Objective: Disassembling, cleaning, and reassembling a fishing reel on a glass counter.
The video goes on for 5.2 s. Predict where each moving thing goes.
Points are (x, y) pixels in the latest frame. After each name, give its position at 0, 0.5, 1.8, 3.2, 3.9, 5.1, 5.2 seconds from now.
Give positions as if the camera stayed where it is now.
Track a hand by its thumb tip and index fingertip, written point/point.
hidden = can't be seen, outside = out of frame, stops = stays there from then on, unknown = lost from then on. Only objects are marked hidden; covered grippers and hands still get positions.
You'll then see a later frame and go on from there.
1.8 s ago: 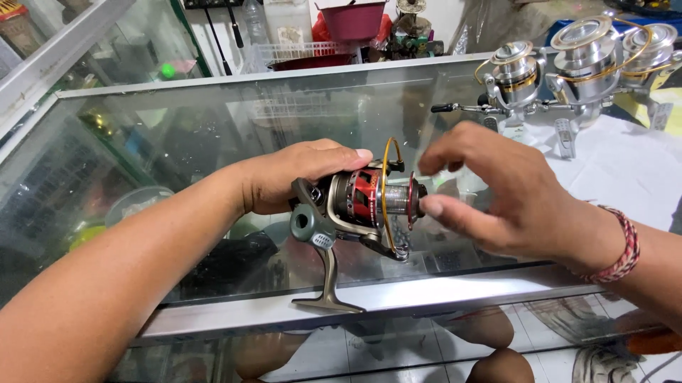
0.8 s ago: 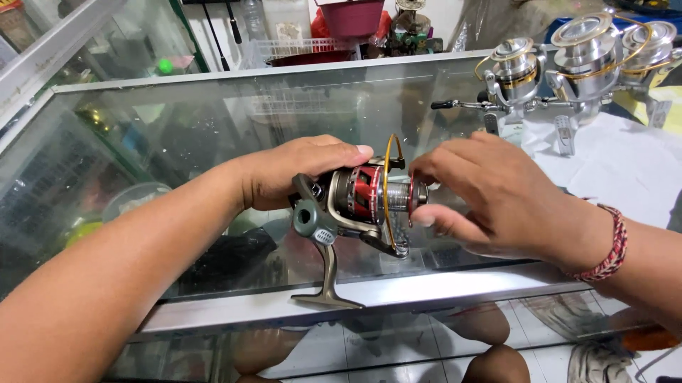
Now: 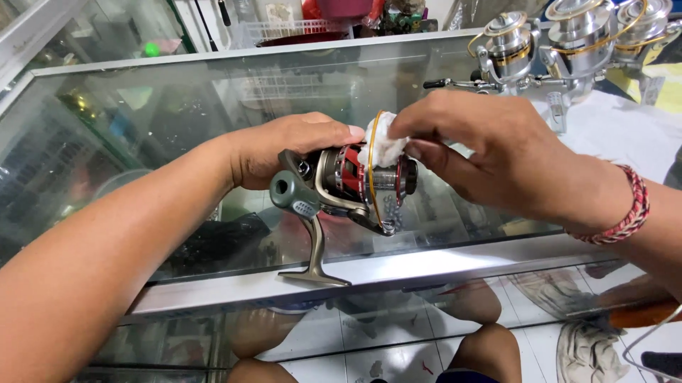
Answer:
red and bronze fishing reel with gold bail: (341, 179) (339, 179) (343, 171) (355, 171) (351, 168) (334, 166) (338, 170)
crumpled white tissue: (382, 140) (376, 158) hidden hidden hidden (436, 203) (436, 203)
left hand: (362, 132)/(368, 164) (366, 137)/(348, 172) (358, 122)/(361, 158) unknown
right hand: (412, 145)/(396, 134) (398, 227)/(381, 174) (405, 213)/(384, 159) (404, 196)/(409, 167) (405, 204)/(397, 164) (405, 176)/(387, 150) (406, 159)/(387, 157)

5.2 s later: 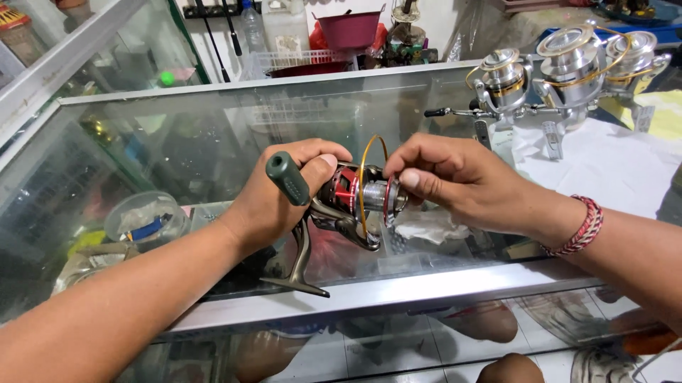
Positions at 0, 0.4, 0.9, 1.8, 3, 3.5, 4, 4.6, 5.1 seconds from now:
red and bronze fishing reel with gold bail: (339, 193) (339, 191) (340, 191) (352, 200) (336, 180) (341, 186) (341, 187) (342, 193) (345, 194)
crumpled white tissue: (430, 226) (430, 226) (430, 226) (399, 164) (423, 214) stops
left hand: (330, 157)/(349, 171) (329, 155)/(349, 170) (329, 155)/(350, 168) (344, 163)/(361, 176) (327, 147)/(346, 162) (328, 152)/(346, 169) (330, 153)/(346, 170) (334, 155)/(349, 175) (335, 157)/(351, 177)
right hand: (403, 183)/(384, 180) (403, 197)/(382, 185) (406, 192)/(382, 187) (432, 175)/(406, 178) (422, 213)/(417, 198) (418, 195)/(413, 180) (409, 226)/(401, 182) (396, 225)/(393, 179) (402, 230)/(398, 167)

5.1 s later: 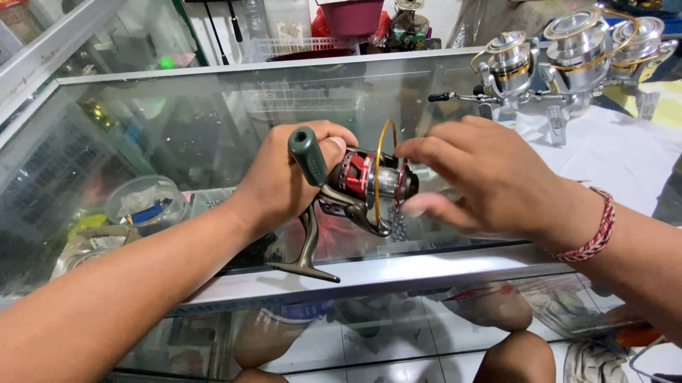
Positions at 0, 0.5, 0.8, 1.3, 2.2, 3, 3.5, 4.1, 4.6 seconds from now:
red and bronze fishing reel with gold bail: (348, 177) (330, 158) (330, 161) (341, 184) (329, 162) (336, 167) (335, 171) (338, 174) (345, 177)
left hand: (339, 139)/(354, 160) (322, 118)/(344, 136) (322, 121)/(343, 143) (336, 144)/(354, 163) (317, 122)/(343, 145) (328, 129)/(349, 152) (331, 131)/(352, 151) (331, 133)/(349, 156) (335, 135)/(354, 158)
right hand: (405, 212)/(402, 150) (424, 178)/(416, 160) (419, 191)/(423, 161) (419, 217)/(391, 170) (431, 222)/(407, 174) (404, 203)/(399, 161) (403, 214)/(401, 151) (421, 230)/(398, 161) (395, 221)/(385, 163)

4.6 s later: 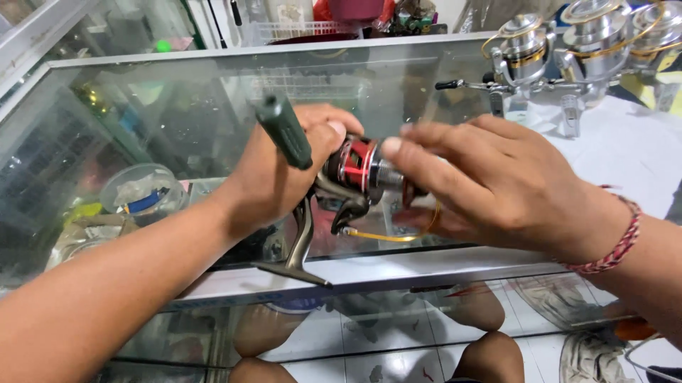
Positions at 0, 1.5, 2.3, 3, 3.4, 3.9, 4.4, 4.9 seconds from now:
right hand: (402, 215)/(393, 153) (415, 211)/(417, 145) (413, 202)/(402, 168) (432, 193)/(426, 147) (431, 181)/(429, 162) (427, 182)/(436, 161) (433, 176)/(438, 156) (420, 193)/(416, 151)

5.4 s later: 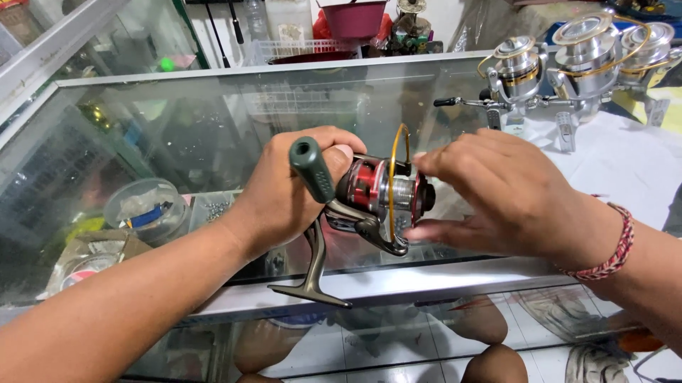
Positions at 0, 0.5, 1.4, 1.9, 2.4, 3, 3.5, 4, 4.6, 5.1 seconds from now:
red and bronze fishing reel with gold bail: (359, 189) (355, 138) (385, 92) (421, 121) (470, 112) (384, 129) (356, 147) (361, 150) stops
left hand: (345, 147)/(362, 169) (333, 113)/(346, 108) (377, 131)/(348, 54) (362, 234)/(354, 189) (308, 213)/(298, 193) (409, 205)/(409, 119) (361, 216)/(381, 169) (374, 217)/(390, 173) (376, 218)/(391, 169) (376, 217)/(393, 168)
right hand: (409, 238)/(424, 173) (418, 211)/(421, 191) (474, 233)/(436, 247) (504, 222)/(472, 238) (574, 259)/(534, 272) (440, 233)/(419, 246) (428, 239)/(418, 222) (397, 184)/(398, 176) (394, 180)/(411, 184) (390, 183)/(396, 180)

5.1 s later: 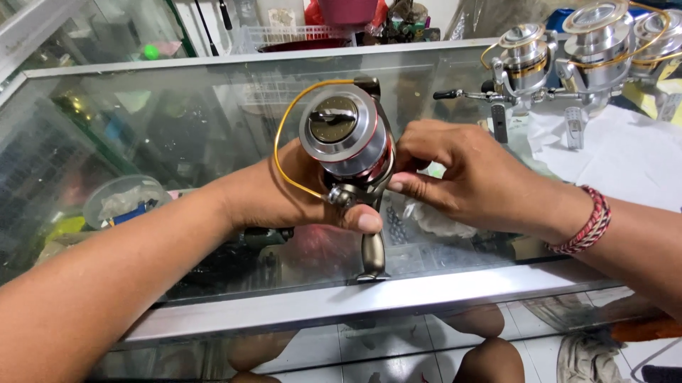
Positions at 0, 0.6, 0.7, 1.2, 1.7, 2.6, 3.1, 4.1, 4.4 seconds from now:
left hand: (372, 226)/(390, 170) (373, 232)/(389, 177) (374, 226)/(384, 170) (363, 225)/(384, 143) (355, 221)/(379, 171) (364, 216)/(383, 168) stops
right hand: (387, 187)/(394, 182) (404, 179)/(409, 135) (413, 160)/(416, 110) (414, 163)/(404, 106) (400, 185)/(400, 115) (429, 168)/(406, 106) (441, 161)/(410, 93) (390, 183)/(394, 180) (390, 184)/(398, 182)

